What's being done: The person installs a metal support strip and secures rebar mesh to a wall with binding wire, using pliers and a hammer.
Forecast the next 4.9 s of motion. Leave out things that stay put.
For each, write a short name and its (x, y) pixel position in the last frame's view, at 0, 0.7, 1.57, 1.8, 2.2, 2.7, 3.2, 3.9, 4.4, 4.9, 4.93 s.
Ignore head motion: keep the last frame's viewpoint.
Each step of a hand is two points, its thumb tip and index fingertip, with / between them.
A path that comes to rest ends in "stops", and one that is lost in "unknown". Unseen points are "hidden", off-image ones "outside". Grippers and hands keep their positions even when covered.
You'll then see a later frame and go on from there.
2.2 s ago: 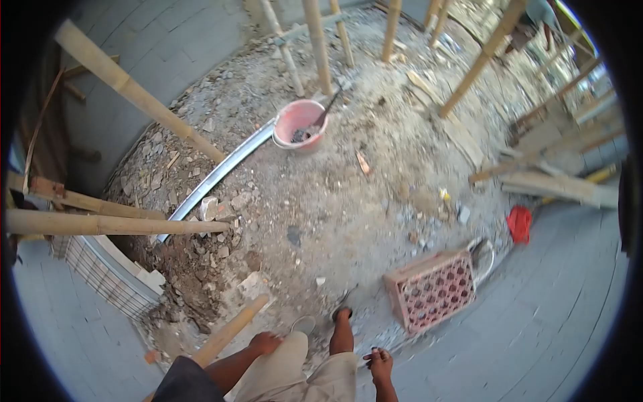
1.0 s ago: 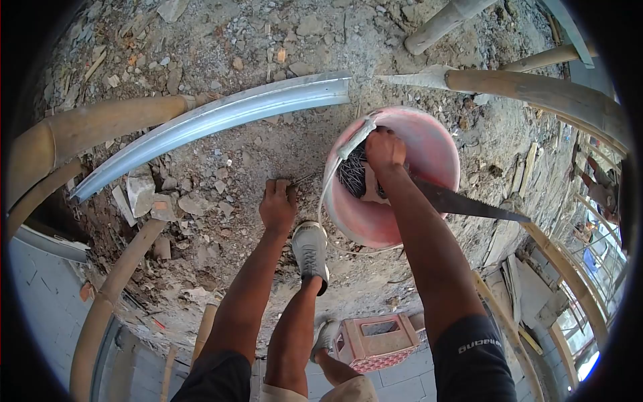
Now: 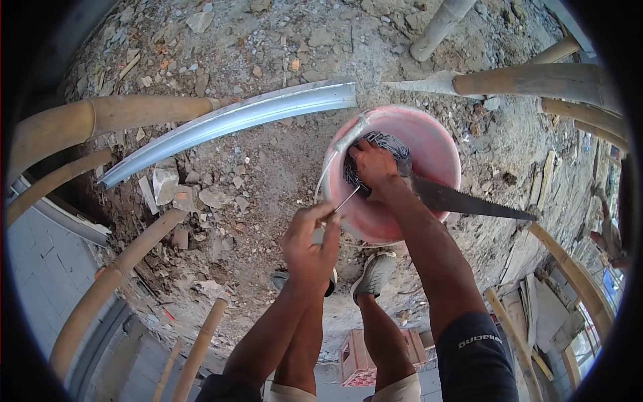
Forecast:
left hand: (337, 221)/(329, 207) (305, 375)/(297, 358) (320, 384)/(310, 372) outside outside outside outside (169, 400)/(171, 397) (139, 380)/(142, 380) (76, 300)/(78, 300) (73, 293)/(75, 293)
right hand: (359, 157)/(354, 151) (359, 153)/(360, 156) (384, 283)/(385, 277) (393, 369)/(397, 360) (406, 382)/(408, 376) outside outside (166, 386)/(169, 379) (140, 389)/(146, 390) (101, 312)/(106, 316) (107, 309)/(112, 312)

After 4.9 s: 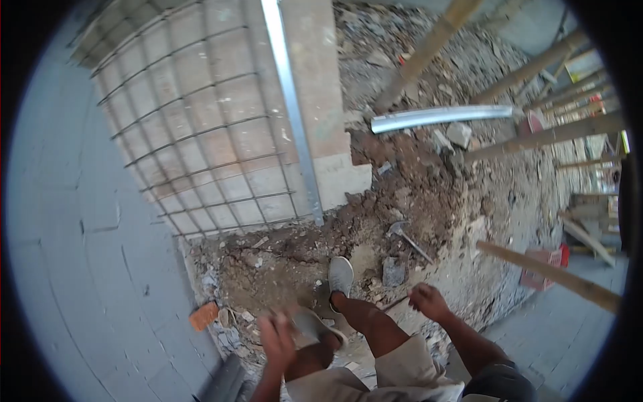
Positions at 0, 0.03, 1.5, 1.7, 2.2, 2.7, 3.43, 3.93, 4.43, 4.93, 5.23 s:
claw hammer: (410, 239) (410, 239) (392, 233) (390, 232) (389, 237) (389, 237) hidden hidden hidden hidden hidden
long silver metal strip: (292, 106) (292, 106) (294, 112) (295, 112) (296, 115) (297, 95) (278, 79) (271, 76) (276, 91) stops
left hand: (280, 318)/(282, 319) (275, 296)/(277, 296) (313, 161)/(315, 159) (314, 161)/(315, 159) (311, 161)/(315, 160) (324, 156)/(325, 153) (316, 160)/(318, 155) stops
right hand: (410, 291)/(412, 300) (407, 287)/(410, 293) (402, 252)/(404, 250) (401, 251)/(403, 250) (340, 193)/(339, 193) (351, 163)/(360, 160) unknown

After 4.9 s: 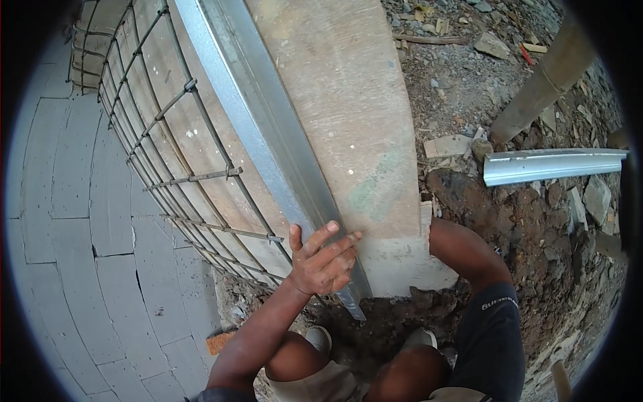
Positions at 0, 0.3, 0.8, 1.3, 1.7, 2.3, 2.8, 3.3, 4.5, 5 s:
long silver metal strip: (263, 121) (263, 124) (293, 105) (302, 88) (316, 119) (333, 156) (333, 145) (328, 136) (308, 96) (292, 134)
long steel nail: hidden hidden (360, 273) (365, 269) (363, 283) (366, 294) (370, 286) (370, 285) hidden hidden
left hand: (345, 260)/(348, 254) (346, 260)/(347, 255) (348, 260)/(348, 256) (352, 258)/(350, 256) (357, 270)/(356, 256) (355, 289)/(357, 277) (360, 280)/(357, 271) (363, 280)/(357, 272) (368, 303)/(365, 293) (322, 339)/(332, 339)
right hand: (403, 248)/(399, 246) (397, 236)/(394, 234) (392, 195)/(389, 193) (395, 191)/(393, 189) (400, 222)/(398, 219) (411, 238)/(408, 234) (409, 221)/(405, 216) (412, 204)/(407, 198) (319, 277)/(334, 249) (318, 280)/(346, 253)

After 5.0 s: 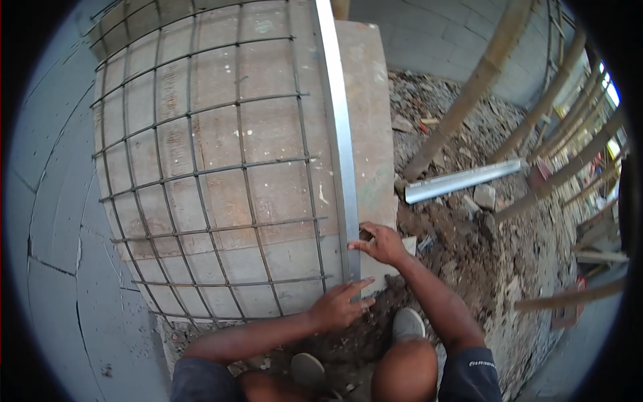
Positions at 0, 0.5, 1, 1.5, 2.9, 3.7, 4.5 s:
claw hammer: hidden hidden (458, 325) (458, 325) hidden (448, 325) (442, 272)
long silver metal strip: (344, 146) (345, 173) (347, 164) (358, 166) (338, 113) (339, 129) (353, 169)
long steel nail: hidden (341, 238) (355, 235) (365, 226) hidden hidden (364, 231)
left hand: (360, 308)/(372, 299) (340, 246)/(347, 235) (360, 234)/(364, 228) (361, 229)/(369, 227) (360, 237)/(356, 230) (359, 235)/(356, 230) (360, 231)/(364, 228)
right hand: (351, 248)/(361, 229) (349, 247)/(367, 245) (351, 245)/(363, 252) (377, 236)/(381, 227) (376, 238)/(377, 237) (444, 339)/(456, 335) (405, 295)/(407, 288)

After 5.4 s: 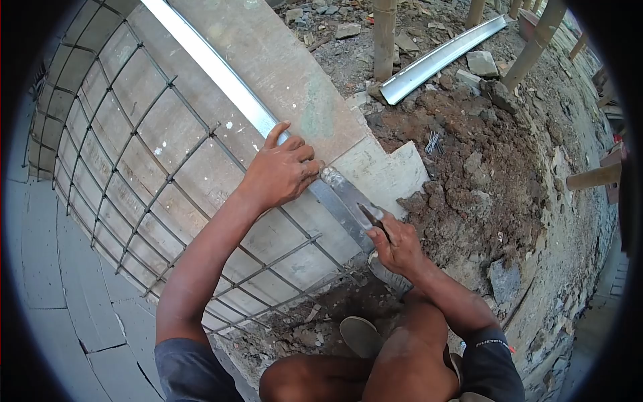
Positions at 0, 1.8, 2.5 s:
claw hammer: (354, 201) (360, 203) (398, 197)
long silver metal strip: (256, 113) (263, 121) (266, 122)
right hand: (373, 230)/(372, 211) (380, 231)/(377, 221) (386, 234)/(387, 219)

